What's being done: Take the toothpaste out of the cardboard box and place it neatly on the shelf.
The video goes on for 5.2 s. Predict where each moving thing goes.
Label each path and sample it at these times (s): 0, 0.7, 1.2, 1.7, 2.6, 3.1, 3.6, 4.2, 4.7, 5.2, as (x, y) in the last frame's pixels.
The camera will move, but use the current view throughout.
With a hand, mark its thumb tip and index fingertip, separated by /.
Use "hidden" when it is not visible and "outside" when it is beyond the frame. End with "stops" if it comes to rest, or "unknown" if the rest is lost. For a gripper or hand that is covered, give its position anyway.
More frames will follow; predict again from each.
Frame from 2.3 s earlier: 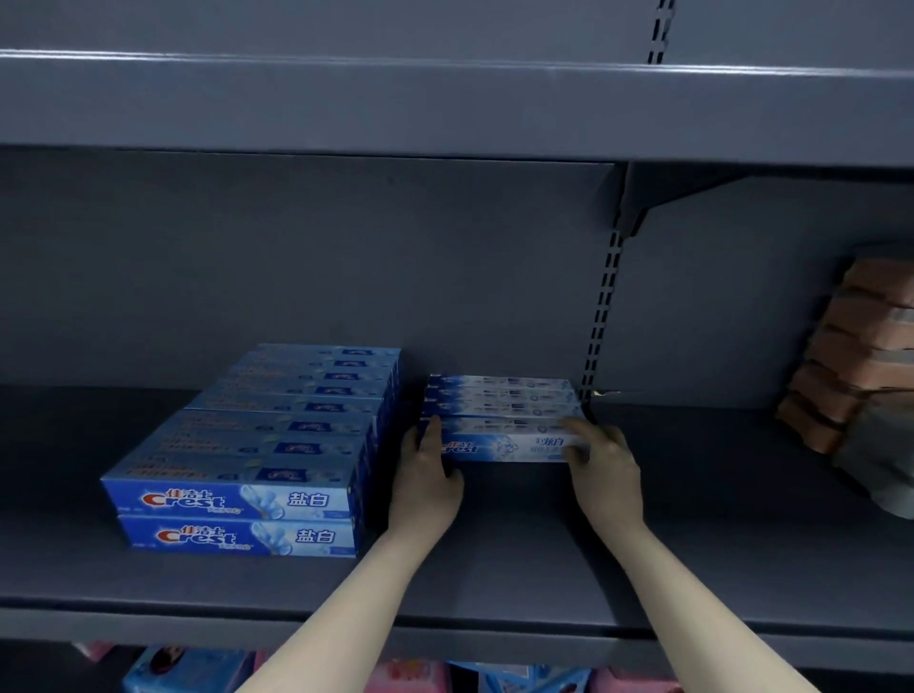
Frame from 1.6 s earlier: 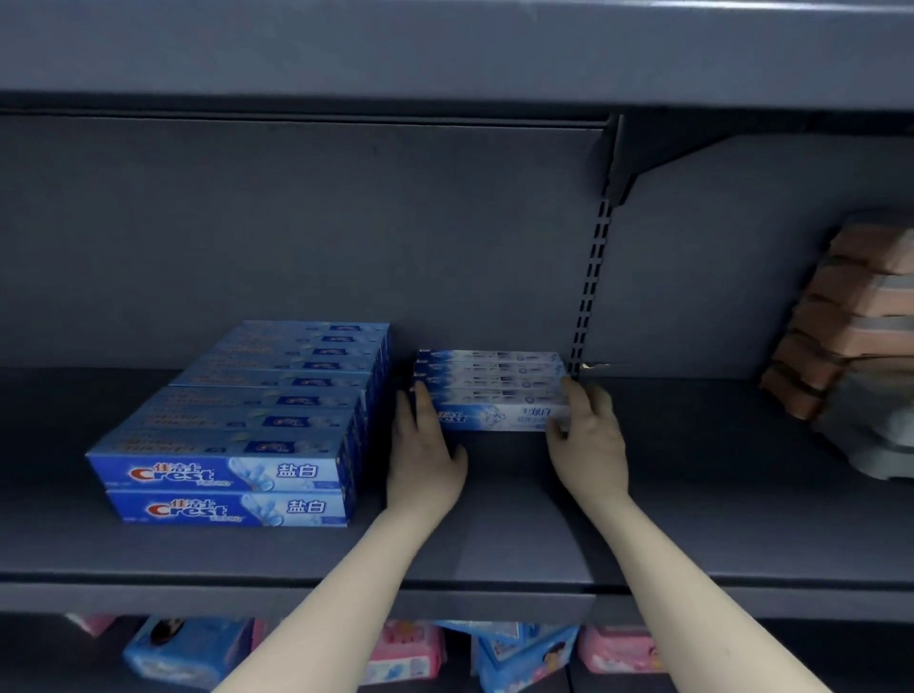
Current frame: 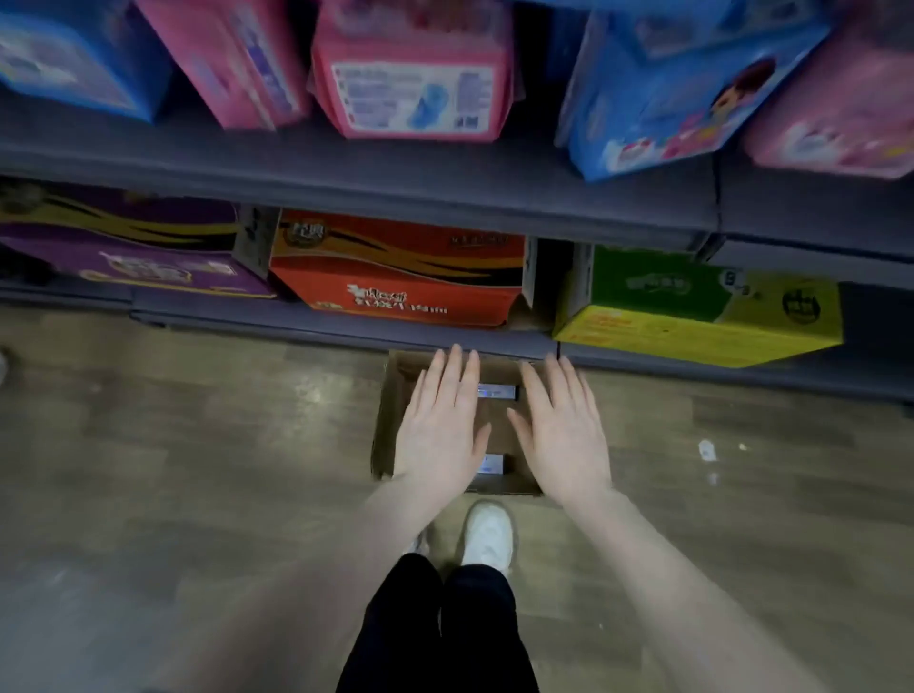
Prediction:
blue and white toothpaste box: (481, 464) (481, 464) (461, 460) (462, 457) (470, 384) (495, 256) hidden hidden hidden hidden
left hand: (482, 428)/(469, 358) (462, 453)/(444, 406) unknown
right hand: (516, 412)/(531, 372) (479, 453)/(476, 414) (483, 462)/(479, 438) (490, 467)/(489, 448) (527, 397)/(529, 368) (627, 315)/(637, 228) unknown

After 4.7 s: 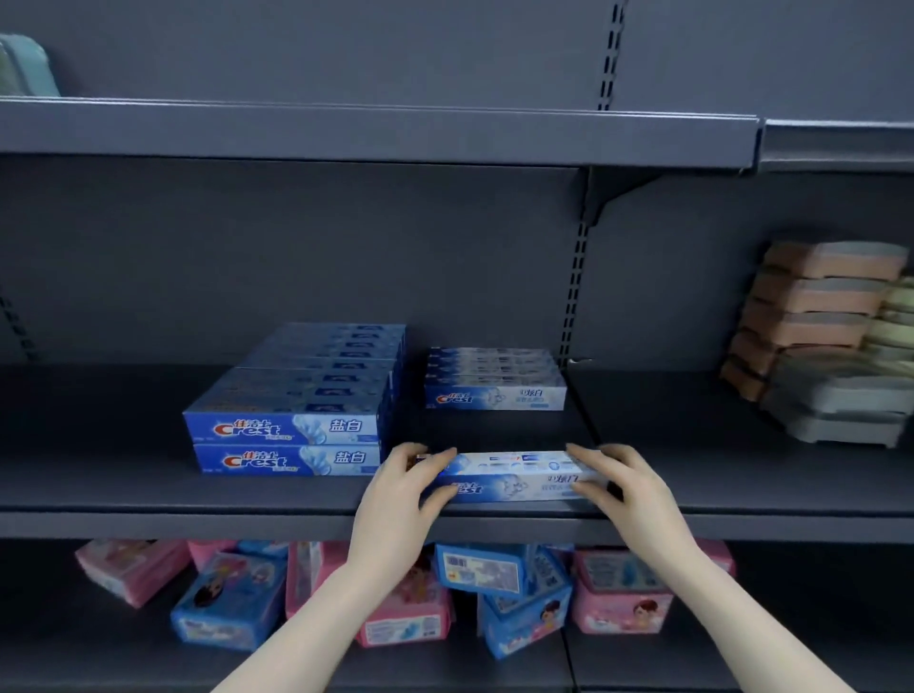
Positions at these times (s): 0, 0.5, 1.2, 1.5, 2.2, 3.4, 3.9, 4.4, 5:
blue and white toothpaste box: (511, 477) (502, 438) (495, 406) stops
left hand: (453, 484)/(454, 448) (448, 464)/(452, 431) (440, 406)/(450, 377) (452, 411)/(450, 374) (473, 654)/(453, 577) outside outside outside outside
right hand: (576, 484)/(566, 450) (566, 452)/(559, 427) (552, 411)/(546, 395) (542, 413)/(547, 392) (489, 632)/(492, 582) outside outside outside outside

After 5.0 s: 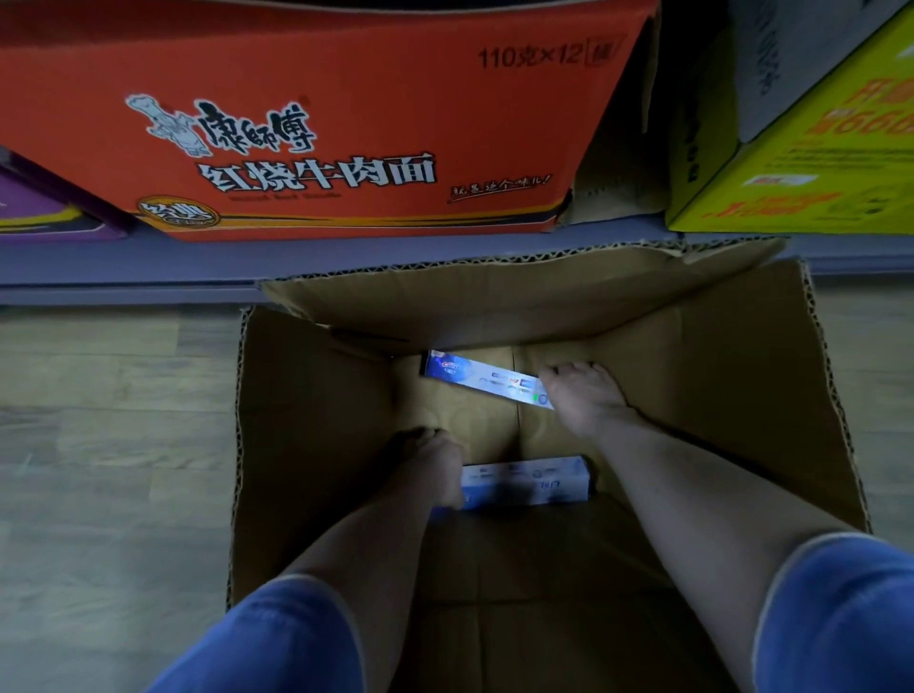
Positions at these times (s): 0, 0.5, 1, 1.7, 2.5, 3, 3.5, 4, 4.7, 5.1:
blue and white toothpaste box: (510, 484) (494, 450) (511, 474) hidden hidden hidden hidden hidden hidden hidden
blue and white toothpaste box: (500, 381) (482, 407) (477, 367) hidden hidden hidden hidden hidden hidden hidden
left hand: (458, 496)/(453, 457) (446, 464)/(458, 428) (384, 477)/(430, 396) unknown
right hand: (558, 389)/(546, 369) (551, 397)/(532, 379) (655, 370)/(584, 300) unknown

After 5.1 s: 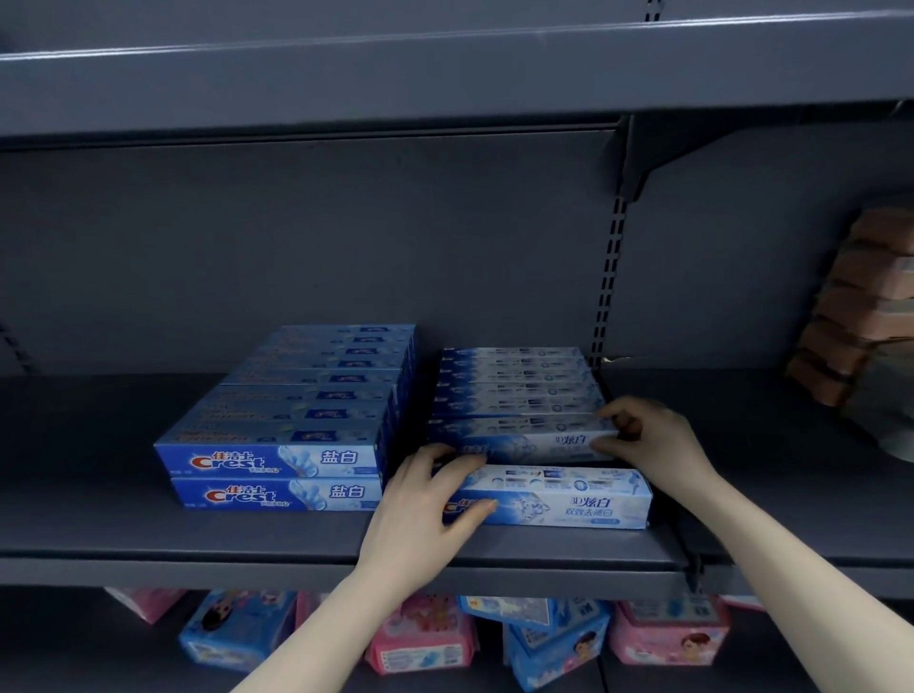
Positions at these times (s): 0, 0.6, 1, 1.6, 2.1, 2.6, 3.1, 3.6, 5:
blue and white toothpaste box: (546, 496) (539, 492) (541, 487) (532, 466) (528, 462) (529, 464) (533, 467) (532, 465) (534, 434)
left hand: (491, 497)/(482, 456) (486, 493)/(457, 449) (481, 490)/(459, 462) (452, 484)/(455, 442) (464, 484)/(455, 433) (449, 404)/(415, 393) (450, 397)/(431, 383) (451, 404)/(422, 379) outside
right hand: (593, 448)/(595, 420) (613, 477)/(613, 457) (602, 504)/(606, 464) (582, 474)/(618, 406) (580, 470)/(605, 412) (593, 393)/(612, 380) (599, 384)/(578, 390) (602, 380)/(604, 373) outside

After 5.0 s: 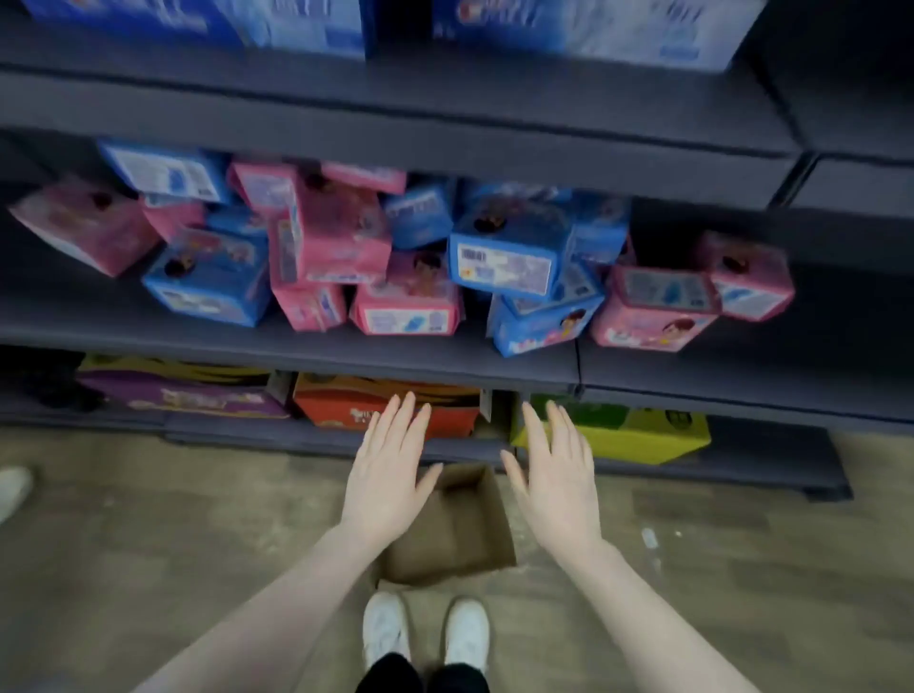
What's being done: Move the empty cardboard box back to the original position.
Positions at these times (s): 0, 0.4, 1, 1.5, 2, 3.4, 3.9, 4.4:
open brown cardboard box: (446, 526) (446, 526) (436, 523) (426, 522) (333, 560) hidden hidden hidden
left hand: (437, 466)/(424, 410) (397, 514)/(384, 475) (387, 524)/(383, 489) (358, 526)/(342, 482) (241, 607)/(184, 571) unknown
right hand: (507, 450)/(528, 414) (485, 484)/(503, 452) (493, 510)/(503, 472) (499, 503)/(498, 459) (418, 493)/(397, 443) unknown

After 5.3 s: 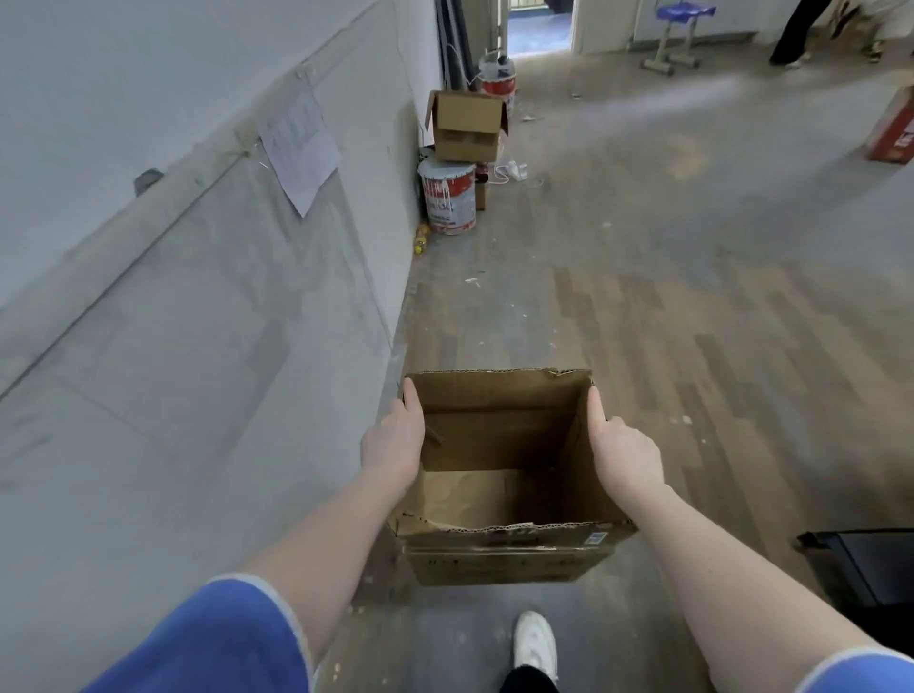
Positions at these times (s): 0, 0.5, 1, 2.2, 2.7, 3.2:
open brown cardboard box: (504, 472) (511, 309) (468, 235) (415, 204) (410, 256) (413, 313)
left hand: (400, 432)/(406, 371) (434, 295)/(429, 250) (407, 237)/(397, 206) (391, 237)/(357, 217) (393, 292)/(362, 278) (402, 344)/(378, 337)
right hand: (617, 442)/(600, 378) (591, 279)/(575, 235) (523, 207)/(502, 176) (424, 178)/(396, 164) (414, 233)/(390, 222) (420, 288)/(398, 284)

